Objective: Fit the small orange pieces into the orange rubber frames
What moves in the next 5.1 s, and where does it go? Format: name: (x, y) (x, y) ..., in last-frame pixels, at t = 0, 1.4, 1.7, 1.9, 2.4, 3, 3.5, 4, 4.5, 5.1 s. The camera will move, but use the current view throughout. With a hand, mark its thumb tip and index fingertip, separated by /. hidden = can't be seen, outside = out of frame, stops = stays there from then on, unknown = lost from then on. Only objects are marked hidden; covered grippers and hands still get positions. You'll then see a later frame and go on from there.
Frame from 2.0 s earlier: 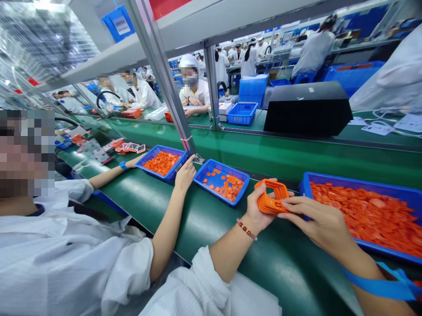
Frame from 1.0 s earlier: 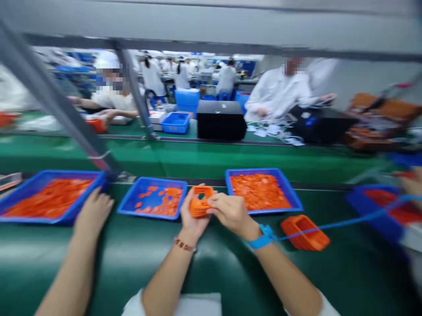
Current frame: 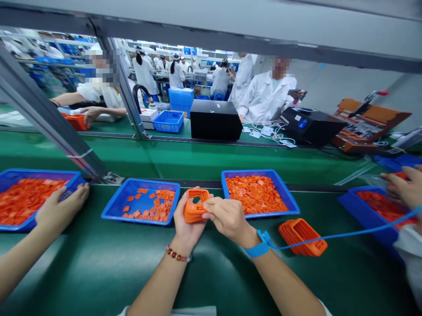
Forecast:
left hand: (187, 197)/(199, 189) (13, 243)/(25, 215) (182, 196)/(187, 185) (200, 200)/(205, 190) (200, 197)/(202, 188) (196, 191)/(202, 186) (194, 197)/(201, 185) (184, 194)/(195, 181) (183, 196)/(194, 181) (179, 204)/(191, 183)
right hand: (204, 214)/(204, 212) (206, 219)/(206, 214) (208, 221)/(207, 211) (209, 220)/(205, 210) (208, 222)/(203, 209) (210, 215)/(201, 201) (211, 219)/(204, 210) (209, 219)/(206, 196) (208, 223)/(204, 213) (207, 226)/(213, 232)

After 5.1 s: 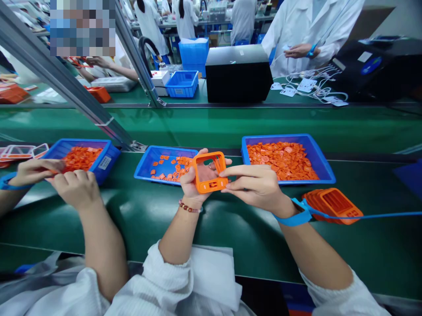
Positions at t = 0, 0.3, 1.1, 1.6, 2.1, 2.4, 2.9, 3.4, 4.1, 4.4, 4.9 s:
stack of orange rubber frames: (210, 170) (210, 171) (207, 173) (207, 175) (207, 175) (207, 175) (206, 174) (204, 165) (202, 164) (208, 168) (211, 169)
orange rubber frame: (211, 173) (211, 173) (208, 178) (208, 179) (208, 179) (208, 179) (208, 178) (213, 190) (208, 182) hidden hidden
left hand: (194, 165)/(206, 147) (193, 166)/(206, 149) (186, 167)/(206, 145) (184, 169)/(208, 146) (186, 168)/(209, 149) (186, 168)/(209, 151) (188, 167)/(209, 148) (188, 153)/(202, 141) (187, 156)/(196, 146) (192, 157)/(200, 144) (200, 155)/(205, 146)
right hand: (224, 187)/(229, 193) (224, 187)/(230, 193) (224, 195)/(223, 206) (223, 198)/(225, 210) (223, 198)/(225, 209) (223, 198)/(225, 209) (223, 197)/(224, 206) (229, 206)/(224, 205) (220, 186)/(221, 187) (219, 182)/(223, 183) (259, 156)/(256, 158)

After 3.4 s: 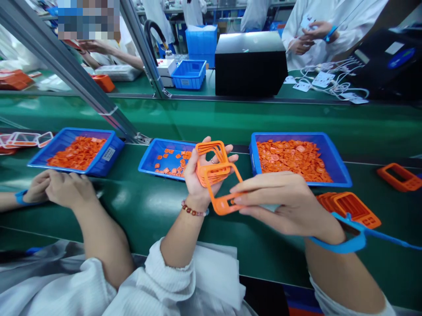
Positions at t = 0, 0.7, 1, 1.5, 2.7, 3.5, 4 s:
stack of orange rubber frames: (212, 161) (210, 160) (217, 165) (219, 165) (224, 167) stops
orange rubber frame: (224, 189) (217, 180) hidden hidden hidden hidden hidden
left hand: (197, 148)/(211, 135) (195, 151)/(205, 140) (200, 151)/(209, 139) (209, 150)/(213, 140) (217, 153)/(220, 144) stops
right hand: (241, 207)/(236, 206) (229, 184)/(230, 185) (227, 179)/(231, 181) (270, 154)/(266, 156) (266, 158)/(271, 156) (264, 150)/(265, 154) (277, 139)/(273, 140)

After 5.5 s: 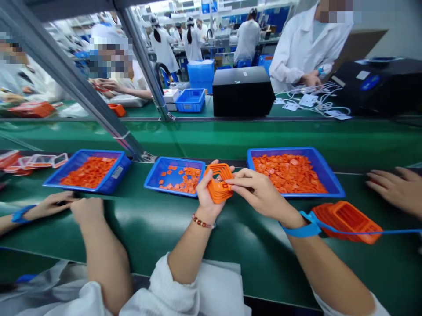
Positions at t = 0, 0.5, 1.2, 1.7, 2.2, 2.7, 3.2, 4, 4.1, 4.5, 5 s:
stack of orange rubber frames: (219, 182) (219, 182) (220, 184) (219, 185) (218, 186) (222, 185) (223, 184) (223, 184) (224, 185) stops
left hand: (212, 170)/(217, 160) (211, 170)/(217, 161) (208, 171)/(217, 160) (203, 170)/(215, 160) (201, 170)/(212, 159) (210, 168)/(218, 157) (210, 168)/(218, 157) (215, 171)/(225, 161) (218, 171)/(226, 163) (223, 171)/(230, 165) (221, 171)/(227, 164)
right hand: (233, 187)/(223, 184) (232, 188)/(226, 181) (225, 194)/(223, 185) (222, 205)/(222, 189) (223, 205)/(239, 173) (228, 198)/(225, 176) (234, 195)/(235, 168) (230, 199)/(224, 182) (231, 200)/(223, 182) (235, 197)/(227, 181) (235, 197)/(228, 179)

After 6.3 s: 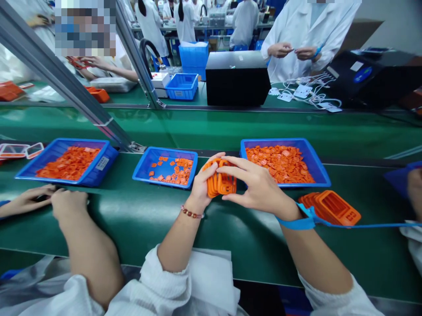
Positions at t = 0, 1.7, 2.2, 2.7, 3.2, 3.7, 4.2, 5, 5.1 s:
stack of orange rubber frames: (220, 177) hidden hidden (199, 307) (219, 161) (215, 164) (219, 168) stops

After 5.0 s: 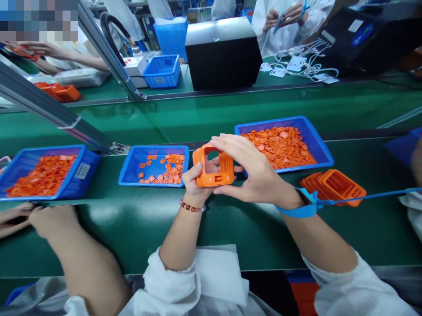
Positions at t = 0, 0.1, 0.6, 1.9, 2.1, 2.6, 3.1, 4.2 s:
stack of orange rubber frames: (214, 166) (213, 165) (217, 166) (223, 167) (216, 167) (221, 169) (233, 163) (226, 168)
left hand: (201, 158)/(209, 142) (200, 157)/(210, 141) (203, 159)/(213, 140) (211, 159)/(223, 152) (207, 159)/(222, 140) (211, 159)/(219, 151) (206, 152)/(227, 144) (204, 153)/(227, 151)
right hand: (213, 190)/(208, 144) (214, 187)/(208, 145) (219, 185)/(213, 142) (232, 180)/(222, 144) (259, 170)/(277, 114) (225, 181)/(208, 158) (238, 178)/(235, 136) (232, 182)/(216, 151)

